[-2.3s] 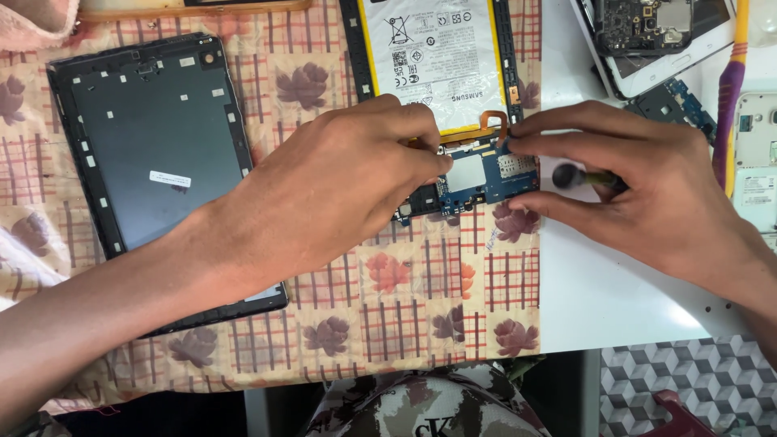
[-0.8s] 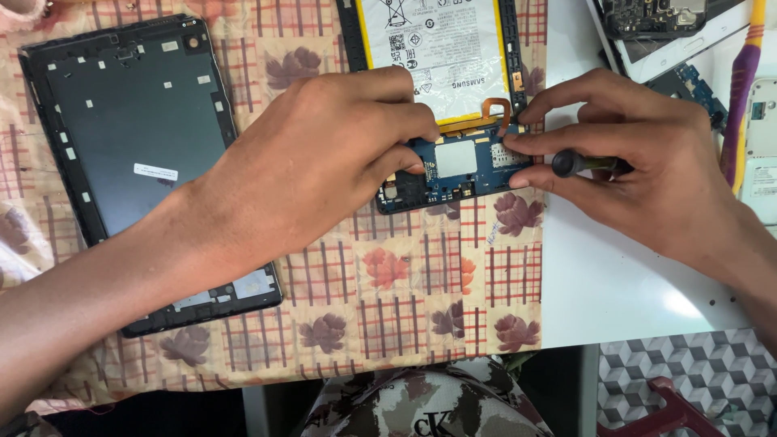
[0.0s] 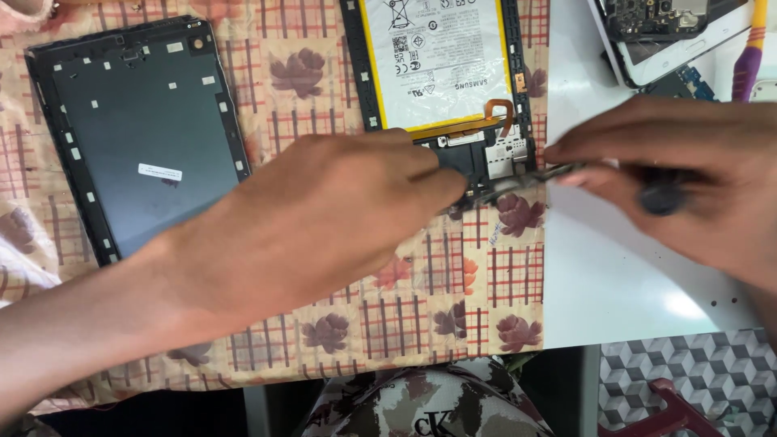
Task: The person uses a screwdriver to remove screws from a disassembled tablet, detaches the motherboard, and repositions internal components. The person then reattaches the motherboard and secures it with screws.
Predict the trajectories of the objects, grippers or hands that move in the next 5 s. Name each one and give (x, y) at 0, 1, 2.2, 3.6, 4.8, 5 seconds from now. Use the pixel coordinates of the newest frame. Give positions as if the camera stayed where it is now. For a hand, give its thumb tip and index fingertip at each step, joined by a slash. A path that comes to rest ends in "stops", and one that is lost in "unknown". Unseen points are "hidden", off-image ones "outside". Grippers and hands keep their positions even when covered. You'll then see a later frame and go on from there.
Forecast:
blue motherboard: (512, 185) (506, 242) stops
green and black screwdriver: (668, 192) (624, 182) (583, 176) (653, 85) stops
left hand: (402, 213)/(430, 187) (427, 240)/(458, 229) (422, 140)/(453, 129) (455, 165)/(457, 136) (466, 215)/(477, 166) (462, 216)/(476, 160)
right hand: (555, 170)/(537, 150) (571, 223)/(550, 198) (543, 174)/(526, 139) (696, 41)/(619, 104) (709, 20)/(629, 111) (709, 38)/(630, 118)

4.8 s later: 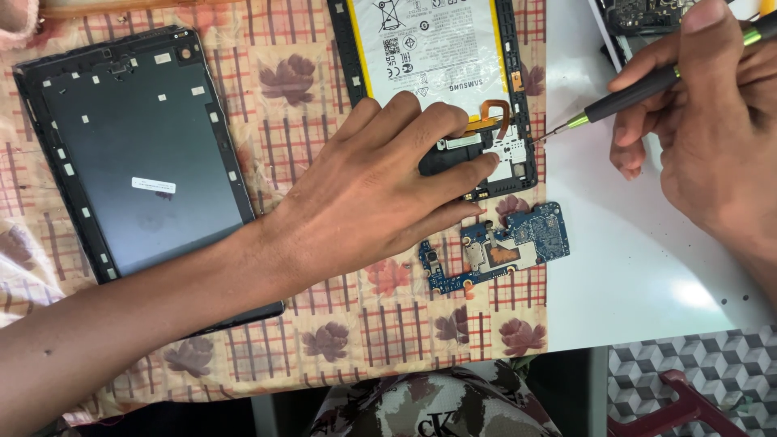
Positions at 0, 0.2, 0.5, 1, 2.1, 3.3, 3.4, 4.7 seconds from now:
green and black screwdriver: (656, 80) (656, 85) (650, 84) (655, 90) (621, 154) (591, 195) (587, 202) (551, 222)
small silver metal bracket: (507, 155) (507, 155) (512, 154) (490, 164) (509, 163) (504, 156) stops
left hand: (465, 218)/(476, 169) (462, 219)/(474, 162) (464, 224)/(481, 156) (469, 222)/(472, 144) (483, 196)/(491, 185) (476, 199)/(482, 185) (481, 196)/(489, 185) (423, 154)/(439, 142)
right hand: (715, 10)/(633, 106) (716, 29)/(634, 113) (685, 29)/(613, 123) (731, 34)/(647, 108) (550, 185)/(545, 154) (553, 172)/(539, 154) (552, 181)/(540, 157) (558, 177)/(541, 151)

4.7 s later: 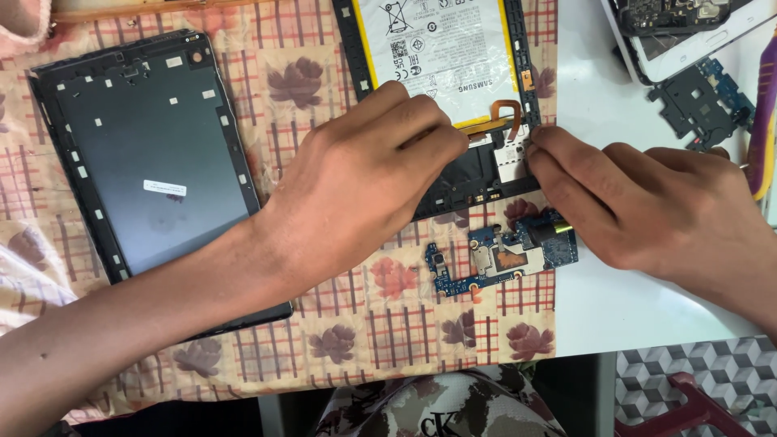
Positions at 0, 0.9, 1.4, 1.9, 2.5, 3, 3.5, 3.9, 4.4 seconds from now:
green and black screwdriver: (561, 226) (583, 222) (573, 219) (700, 195) (667, 115) (665, 86) (658, 92) (651, 86) (648, 105)
left hand: (431, 157)/(447, 144) (445, 160)/(458, 143) (471, 230)/(491, 149) (476, 203)/(478, 152) (478, 218)/(500, 146) (483, 211)/(498, 145) (480, 212)/(504, 142) (489, 222)/(510, 140) (486, 203)/(510, 149)
right hand: (569, 180)/(551, 153) (582, 180)/(529, 135) (578, 172)/(541, 141) (711, 197)/(659, 135) (600, 128)/(598, 98) (624, 113)/(615, 84) (620, 123)/(604, 103) (597, 115)/(592, 90) (578, 119)/(576, 100)

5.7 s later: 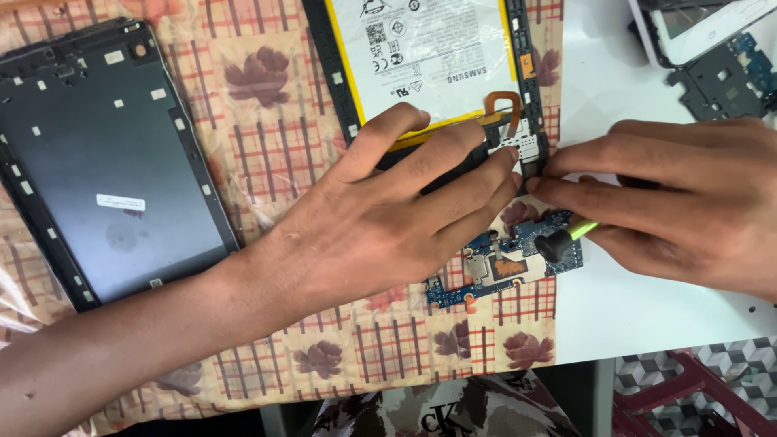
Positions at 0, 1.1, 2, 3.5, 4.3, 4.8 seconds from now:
blue motherboard: (507, 262) (507, 262) (507, 262) (507, 262) (487, 246) (609, 178)
green and black screwdriver: (580, 231) (619, 159) (673, 119) (651, 218) (519, 241) (691, 104)
open tablet chassis with Samsung battery: (425, 51) (425, 51) (425, 51) (423, 53) (387, 50) (381, 47)
left hand: (449, 207)/(487, 187) (453, 194)/(477, 162) (437, 186)/(488, 149) (439, 230)/(482, 82) (413, 171)/outside (447, 176)/outside
right hand: (601, 221)/(562, 194) (616, 144)/(563, 111) (691, 107)/(651, 97) (528, 264)/(526, 235) (526, 298)/(520, 265) (577, 209)/(628, 150)

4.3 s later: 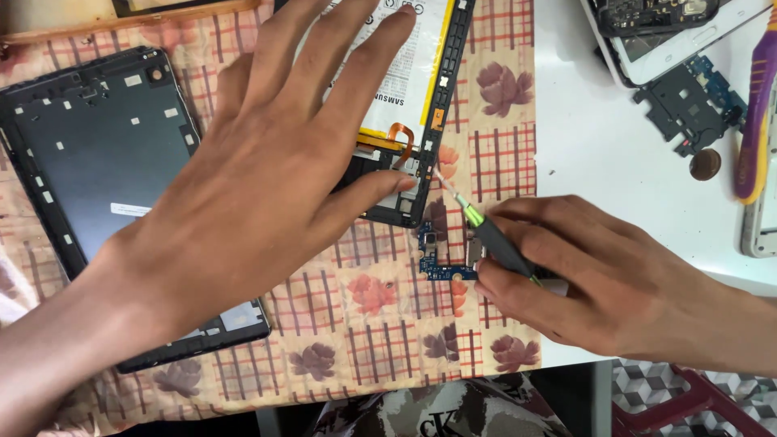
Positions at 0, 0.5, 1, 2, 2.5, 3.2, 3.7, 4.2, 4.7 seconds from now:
blue motherboard: (471, 252) (570, 185) (567, 128) hidden hidden hidden hidden hidden hidden
green and black screwdriver: (504, 249) (650, 119) (613, 64) (573, 181) (600, 155) (602, 134) (711, 51) (656, 72) (673, 61)
open tablet chassis with Samsung battery: (374, 73) (371, 70) (408, 73) (415, 68) (418, 70) (402, 84) (402, 78) (404, 76) (406, 71)
left hand: (399, 181)/(390, 26) (434, 187)/(411, 23) (418, 219)/(470, 90) (434, 165)/(425, 154) (454, 181)/(420, 176) (394, 259)/(380, 228) (403, 274)/(386, 242) (404, 269)/(382, 234) (384, 230)/(369, 202)
right hand: (512, 304)/(505, 272) (555, 218)/(596, 162) (551, 148)/(592, 109) (546, 181)/(534, 157) (577, 145)/(555, 141) (548, 154)/(546, 124) (673, 88)/(714, 7) (626, 97)/outside (641, 88)/outside

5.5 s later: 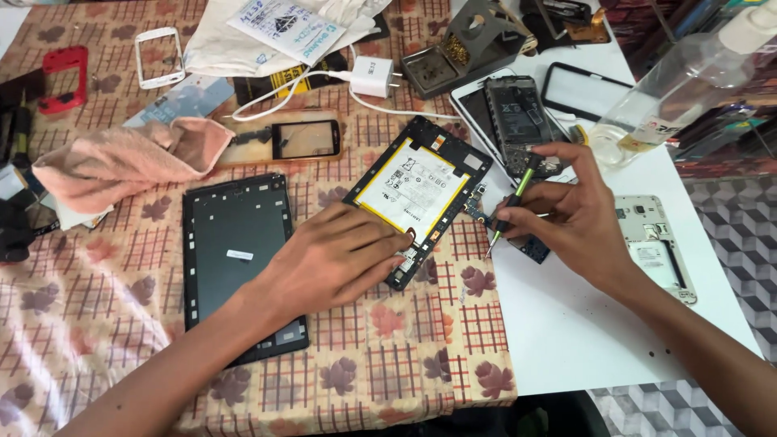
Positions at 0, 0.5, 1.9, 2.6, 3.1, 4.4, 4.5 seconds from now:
blue motherboard: (510, 226) (510, 226) (449, 272) (381, 240) (371, 247) (364, 235) (370, 246)
green and black screwdriver: (516, 199) (526, 196) (487, 243) (471, 230) (445, 268) (443, 312) (455, 306)
left hand: (394, 263)/(402, 244) (406, 309)/(423, 270) (391, 249)/(405, 205) (336, 202)/(352, 191) (331, 208)/(339, 195) (373, 254)/(377, 217) (375, 269)/(384, 236)
right hand: (514, 211)/(536, 154) (524, 206)/(554, 147) (446, 265)/(442, 253) (439, 258)/(432, 243) (417, 297)/(415, 259) (411, 270)/(414, 254) (421, 264)/(422, 247)

